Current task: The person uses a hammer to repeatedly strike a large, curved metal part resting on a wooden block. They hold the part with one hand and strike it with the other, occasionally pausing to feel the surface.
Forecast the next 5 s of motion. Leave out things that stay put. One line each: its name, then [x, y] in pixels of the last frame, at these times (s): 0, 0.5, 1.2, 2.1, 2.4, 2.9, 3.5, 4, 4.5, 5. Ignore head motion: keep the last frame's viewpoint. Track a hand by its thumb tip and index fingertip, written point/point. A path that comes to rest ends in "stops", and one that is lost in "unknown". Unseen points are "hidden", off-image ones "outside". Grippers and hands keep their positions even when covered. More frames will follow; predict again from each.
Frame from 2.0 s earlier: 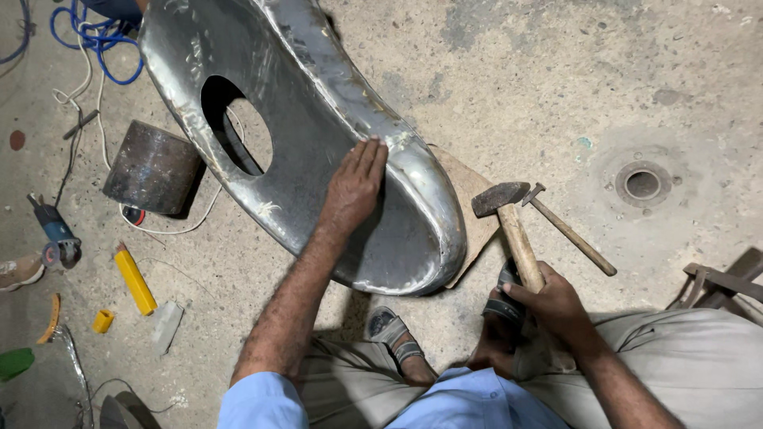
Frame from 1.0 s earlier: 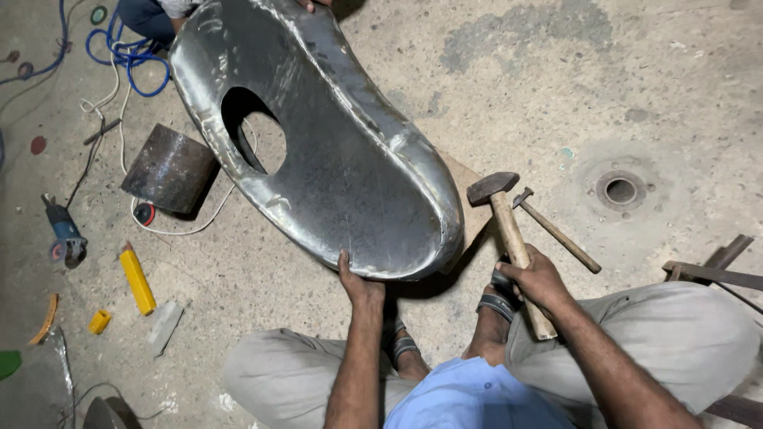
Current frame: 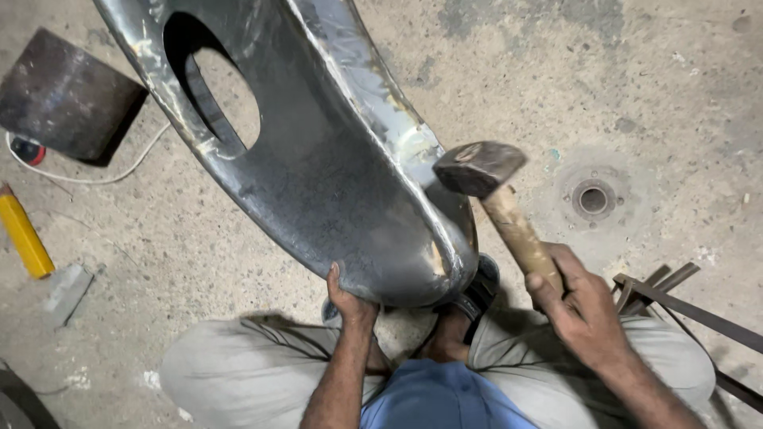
large curved metal part with oval hole: [286, 95] [298, 111] [315, 116] [303, 116] [321, 119] [312, 122] [317, 109] [295, 125] [313, 114] [318, 123]
heavy wooden-handled hammer: [520, 236] [550, 219] [571, 206] [546, 205] [573, 187] [531, 210] [555, 220] [534, 231] [574, 196] [534, 201]
left hand: [332, 267]/[350, 245] [338, 268]/[356, 250] [348, 268]/[360, 250] [344, 261]/[365, 257] [352, 264]/[366, 255] [346, 263]/[360, 245] [341, 255]/[360, 234] [334, 263]/[348, 238] [344, 264]/[361, 243] [347, 260]/[361, 243]
right hand: [530, 279]/[531, 255] [546, 258]/[544, 244] [571, 237]/[555, 236] [546, 238]/[551, 218] [561, 231]/[556, 213] [533, 241]/[548, 227] [555, 249]/[561, 235] [545, 261]/[541, 247] [565, 236]/[560, 222] [541, 228]/[544, 228]

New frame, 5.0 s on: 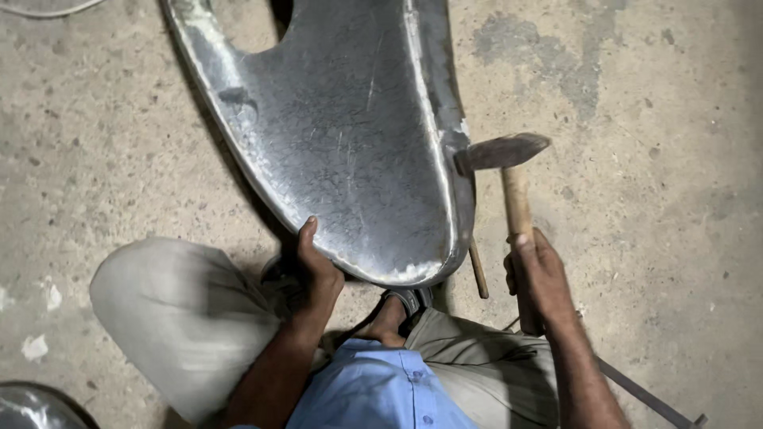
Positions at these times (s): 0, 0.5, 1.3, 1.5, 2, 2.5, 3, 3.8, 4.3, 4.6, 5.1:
large curved metal part with oval hole: [328, 66] [313, 42] outside [296, 5] outside [299, 9] [299, 9] [299, 9] [299, 9] [299, 9] [291, 1]
heavy wooden-handled hammer: [520, 220] [546, 231] [525, 245] [517, 252] [485, 255] [489, 283] [484, 285] [478, 281] [479, 284] [500, 246] [531, 233]
left hand: [312, 221]/[326, 209] [303, 210]/[320, 196] [298, 199]/[312, 182] [304, 200]/[312, 178] [291, 205]/[303, 189] [389, 212]/[442, 196] [421, 162]/[458, 149] [456, 193]/[449, 117] [458, 194]/[451, 113] [379, 221]/[371, 154] [250, 163]/[258, 164]
right hand: [523, 245]/[515, 247] [538, 259]/[519, 252] [519, 270]/[508, 264] [518, 274]/[509, 264] [493, 287]/[491, 279] [464, 297]/[456, 299] [458, 297]/[452, 292] [452, 296]/[447, 290] [458, 297]/[456, 291] [478, 272]/[496, 254] [446, 166]/[434, 164]

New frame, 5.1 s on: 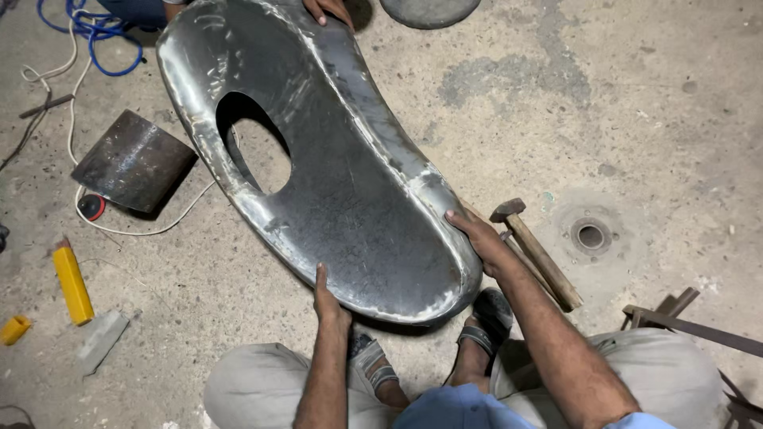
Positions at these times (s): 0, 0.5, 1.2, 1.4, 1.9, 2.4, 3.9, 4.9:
large curved metal part with oval hole: [315, 155] [327, 154] [332, 146] [320, 144] [307, 133] [320, 162] [340, 162] [344, 166]
heavy wooden-handled hammer: [538, 253] [538, 253] [538, 253] [538, 253] [538, 253] [522, 236] [528, 299] [541, 298]
left hand: [316, 269]/[326, 268] [331, 273]/[339, 272] [335, 278]/[354, 274] [378, 231]/[396, 236] [338, 250]/[322, 257] [435, 250]/[415, 194] [345, 292]/[366, 275] [362, 294]/[384, 279]
right hand: [446, 215]/[446, 216] [461, 233]/[466, 218] [446, 231]/[462, 202] [423, 224]/[436, 185] [445, 238]/[455, 207] [521, 262]/[536, 238] [502, 316]/[498, 298] [522, 322]/[518, 303]

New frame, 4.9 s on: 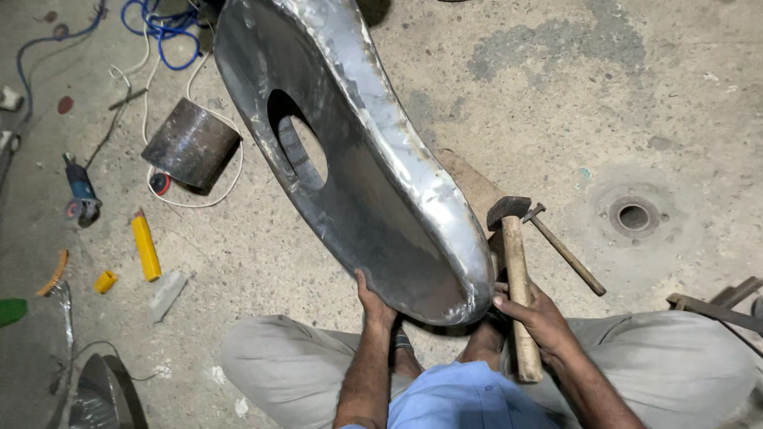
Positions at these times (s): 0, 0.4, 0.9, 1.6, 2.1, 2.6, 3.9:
large curved metal part with oval hole: [346, 149] [349, 146] [356, 153] [357, 151] [363, 152] [365, 159] [357, 148]
heavy wooden-handled hammer: [519, 280] [520, 261] [488, 220] [500, 217] [480, 212] [496, 218] [549, 270]
left hand: [354, 270]/[380, 258] [354, 263]/[384, 254] [360, 262]/[389, 255] [360, 263]/[389, 256] [368, 264]/[392, 258] [368, 265]/[390, 263] [343, 157]/[356, 174]
right hand: [495, 301]/[499, 284] [511, 291]/[521, 279] [485, 238]/[495, 236] [495, 237]/[501, 241] [487, 232]/[503, 241] [492, 238]/[509, 241] [518, 277]/[534, 266]

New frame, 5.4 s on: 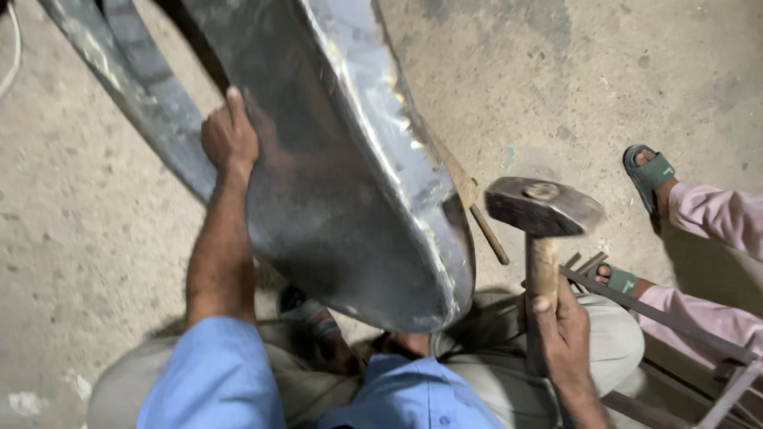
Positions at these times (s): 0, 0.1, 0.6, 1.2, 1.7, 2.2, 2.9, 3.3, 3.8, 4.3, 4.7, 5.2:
large curved metal part with oval hole: [274, 107] [287, 104] [285, 113] [295, 105] [283, 98] [259, 70] [258, 73] [250, 78] [243, 109] [252, 92] [270, 122] [269, 106]
heavy wooden-handled hammer: [544, 265] [535, 273] [513, 256] [533, 268] [501, 256] [521, 283] [500, 261] [522, 263] [493, 284] [495, 271] [525, 276] [517, 298]
left hand: [233, 94]/[245, 122] [234, 95]/[246, 127] [244, 93]/[255, 126] [243, 88]/[259, 127] [235, 74]/[253, 101] [230, 81]/[238, 96] [239, 100]/[246, 118] [230, 108]/[236, 129] [220, 110]/[230, 128] [232, 98]/[239, 117] [229, 100]/[240, 127] [219, 95]/[226, 125]
right hand: [536, 290]/[529, 274] [522, 295]/[519, 281] [519, 288]/[511, 290] [527, 285]/[521, 274] [511, 286]/[509, 288] [527, 312]/[523, 298] [509, 297]/[511, 284] [520, 295]/[515, 273] [513, 299]/[511, 287] [503, 304]/[514, 301] [530, 306]/[520, 290] [516, 319]/[511, 309]

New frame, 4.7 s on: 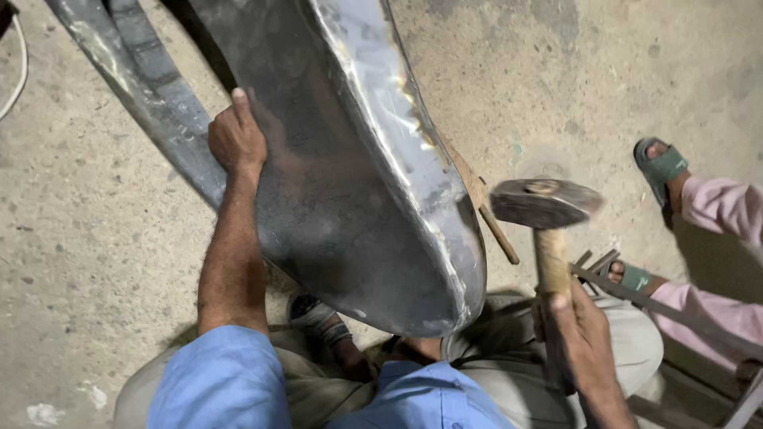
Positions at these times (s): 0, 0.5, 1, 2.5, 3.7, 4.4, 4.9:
large curved metal part with oval hole: [280, 101] [279, 85] [254, 40] [294, 96] [249, 56] [332, 64] [367, 75]
heavy wooden-handled hammer: [552, 262] [542, 286] [506, 261] [510, 242] [507, 261] [503, 269] [499, 264]
left hand: [237, 79]/[250, 108] [226, 73]/[235, 106] [223, 64]/[235, 98] [236, 66]/[251, 92] [215, 62]/[226, 84] [448, 246]/[436, 147] [451, 208]/[423, 113]
right hand: [557, 295]/[545, 276] [541, 308]/[535, 296] [528, 299]/[533, 281] [519, 273]/[516, 265] [515, 287]/[518, 272] [488, 286]/[481, 284] [486, 283]/[477, 272]

